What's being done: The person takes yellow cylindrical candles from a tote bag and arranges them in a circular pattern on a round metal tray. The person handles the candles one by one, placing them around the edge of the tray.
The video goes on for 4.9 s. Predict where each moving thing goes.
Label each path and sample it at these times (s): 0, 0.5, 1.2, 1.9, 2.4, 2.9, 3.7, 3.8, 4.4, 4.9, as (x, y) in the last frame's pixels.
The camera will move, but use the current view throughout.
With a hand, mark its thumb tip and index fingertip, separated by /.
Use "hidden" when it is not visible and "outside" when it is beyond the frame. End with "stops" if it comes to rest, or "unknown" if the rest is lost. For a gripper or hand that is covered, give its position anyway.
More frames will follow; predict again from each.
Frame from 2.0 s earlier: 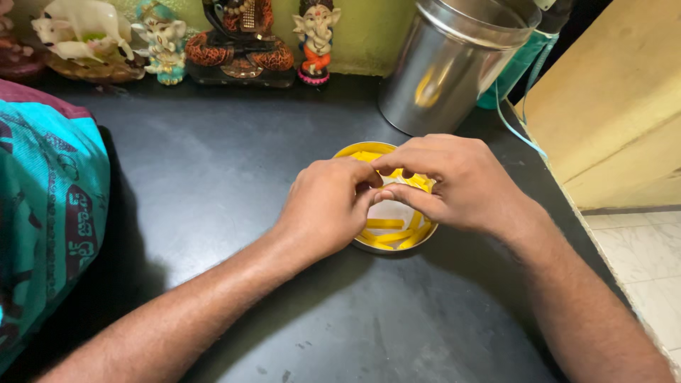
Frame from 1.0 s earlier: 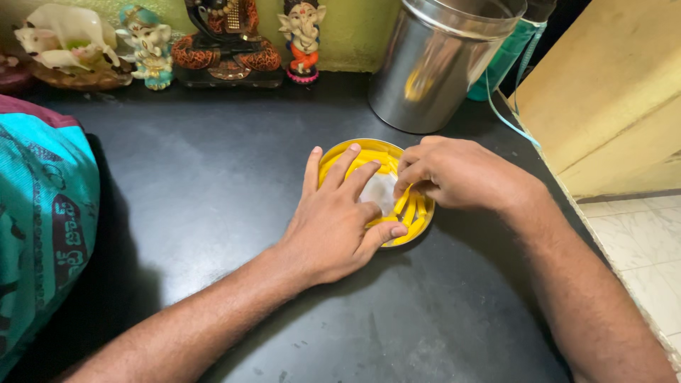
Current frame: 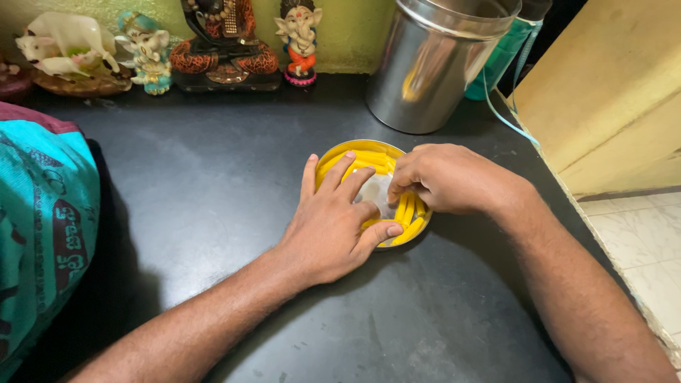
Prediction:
yellow cylindrical candle: hidden hidden hidden hidden (127, 166) (421, 139) (378, 160) (374, 162) (355, 171) (356, 174)
left hand: (395, 232)/(375, 214) (379, 246)/(368, 213) outside outside outside (326, 204)/(331, 196) (310, 155)/(316, 143) (311, 158)/(316, 146) (313, 165)/(319, 151) (312, 166)/(314, 153)
right hand: (420, 200)/(394, 199) (382, 198)/(366, 178) outside outside (227, 217)/(143, 196) (427, 121)/(421, 99) (358, 171)/(344, 152) (351, 177)/(339, 158) (365, 180)/(364, 157) (355, 158)/(345, 142)

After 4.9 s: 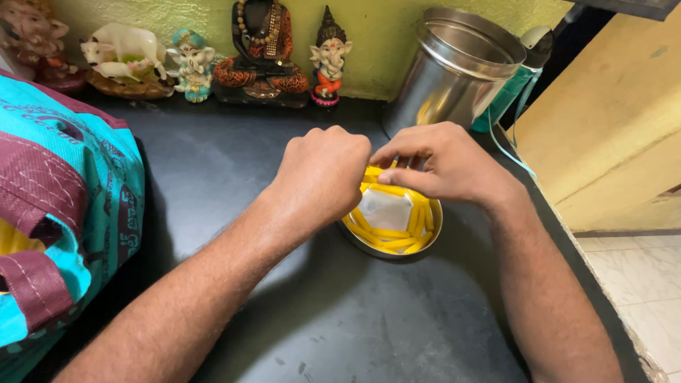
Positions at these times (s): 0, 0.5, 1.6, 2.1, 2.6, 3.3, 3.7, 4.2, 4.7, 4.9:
yellow cylindrical candle: (375, 173) (374, 195) (367, 204) (363, 208) (364, 211) hidden hidden hidden hidden hidden
left hand: (347, 179)/(350, 167) (367, 186)/(351, 173) (365, 194)/(346, 176) (363, 197)/(346, 179) (365, 200)/(349, 180) (399, 231)/(402, 216) outside outside outside outside
right hand: (387, 175)/(380, 160) (397, 198)/(390, 187) (382, 201)/(378, 190) (378, 204)/(378, 190) (376, 205)/(380, 191) (364, 186)/(366, 170) (200, 270)/(144, 250) outside (11, 273)/outside outside

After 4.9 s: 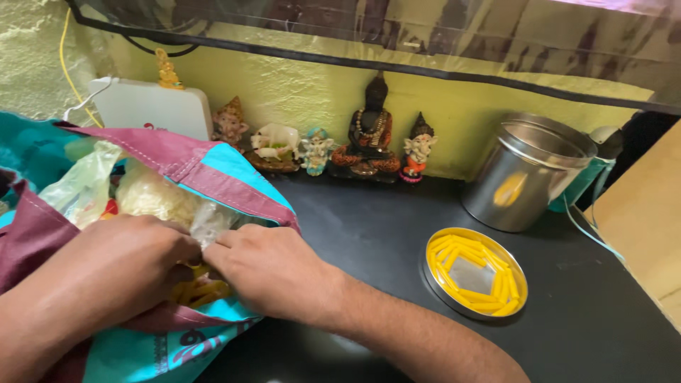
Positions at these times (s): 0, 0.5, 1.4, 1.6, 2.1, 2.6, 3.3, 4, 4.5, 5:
yellow cylindrical candle: hidden (240, 254) (531, 209) (522, 221) (508, 222) (506, 226) (506, 242) (501, 246) (515, 237) (517, 235)
yellow cylindrical candle: hidden hidden (515, 270) (502, 262) (473, 265) (476, 268) (477, 271) (479, 273) stops
left hand: (167, 282)/(178, 274) (180, 269)/(195, 259) (481, 257)/(492, 259) (494, 251)/(494, 252) (459, 260)/(468, 260) (460, 265)/(465, 262) (459, 268)/(465, 268) (468, 268)/(473, 261) (475, 274)/(482, 268) (477, 277)/(486, 273)
right hand: (232, 276)/(221, 263) (247, 267)/(240, 241) (521, 209)/(530, 207) (518, 219)/(516, 206) (497, 221)/(505, 213) (497, 226)/(500, 217) (496, 244)/(498, 230) (495, 253)/(500, 253) (507, 242)/(518, 242) (510, 241)/(516, 236)

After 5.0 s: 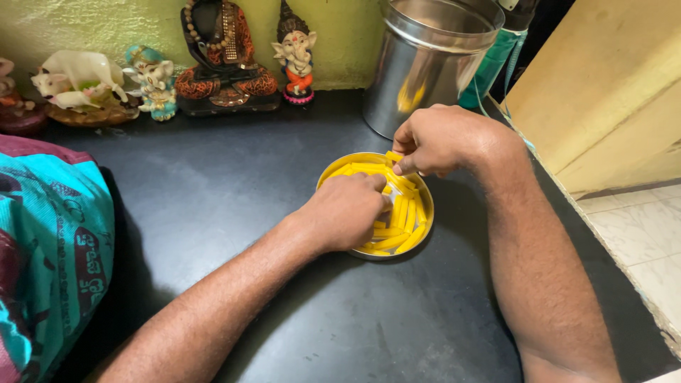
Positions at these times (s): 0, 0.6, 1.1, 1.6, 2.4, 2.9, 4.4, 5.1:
yellow cylindrical candle: (403, 166) (380, 179) (377, 185) (371, 183) (374, 191) hidden hidden hidden
left hand: (372, 223)/(383, 214) (345, 186)/(347, 180) (355, 199)/(359, 182) (355, 198)/(360, 181) (359, 172)/(357, 164) (194, 301)/(145, 306) outside outside
right hand: (399, 174)/(407, 164) (393, 193)/(380, 169) (394, 191)/(377, 171) (381, 193)/(367, 171) (382, 169)/(392, 151) (249, 215)/(229, 187) outside outside

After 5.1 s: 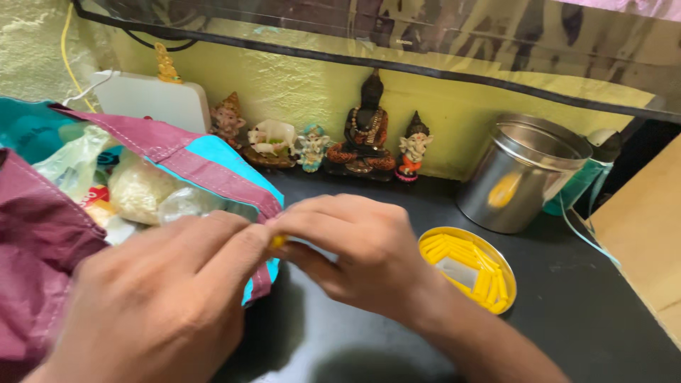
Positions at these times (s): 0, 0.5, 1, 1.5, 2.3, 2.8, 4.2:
yellow cylindrical candle: (278, 243) (517, 249) (526, 230) (470, 249) (465, 263) stops
yellow cylindrical candle: hidden (480, 236) (484, 216) hidden hidden (459, 248) (458, 252)
left hand: (239, 269)/(255, 231) (481, 245)/(479, 233) (476, 220)/(479, 212) (438, 230)/(441, 222) (431, 246)/(435, 242) (433, 245)/(441, 242) (445, 252)/(449, 255)
right hand: (277, 251)/(273, 224) (490, 247)/(491, 225) (523, 242)/(518, 222) (464, 260)/(472, 253) (474, 260)/(471, 247) (472, 254)/(458, 242) (480, 257)/(473, 252)

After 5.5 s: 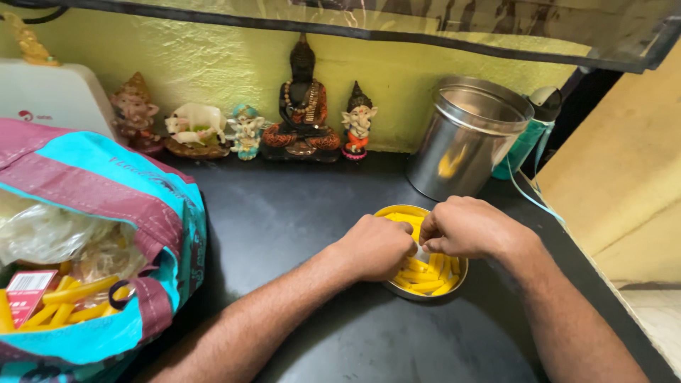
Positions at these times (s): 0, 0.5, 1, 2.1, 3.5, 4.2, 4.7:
yellow cylindrical candle: hidden hidden hidden hidden (438, 215) (421, 247) (420, 245)
yellow cylindrical candle: hidden hidden hidden hidden (395, 153) (397, 181) (412, 212)
left hand: (404, 259)/(406, 255) (319, 287)/(310, 281) (63, 312)/(46, 296) (74, 317)/(76, 302) (407, 160)/(398, 149) (401, 189)/(396, 178) (416, 229)/(408, 208)
right hand: (431, 249)/(426, 242) (375, 260)/(362, 232) (31, 332)/(22, 316) (98, 328)/(85, 306) (442, 230)/(439, 210) (430, 239)/(423, 230) (418, 221)/(424, 209)

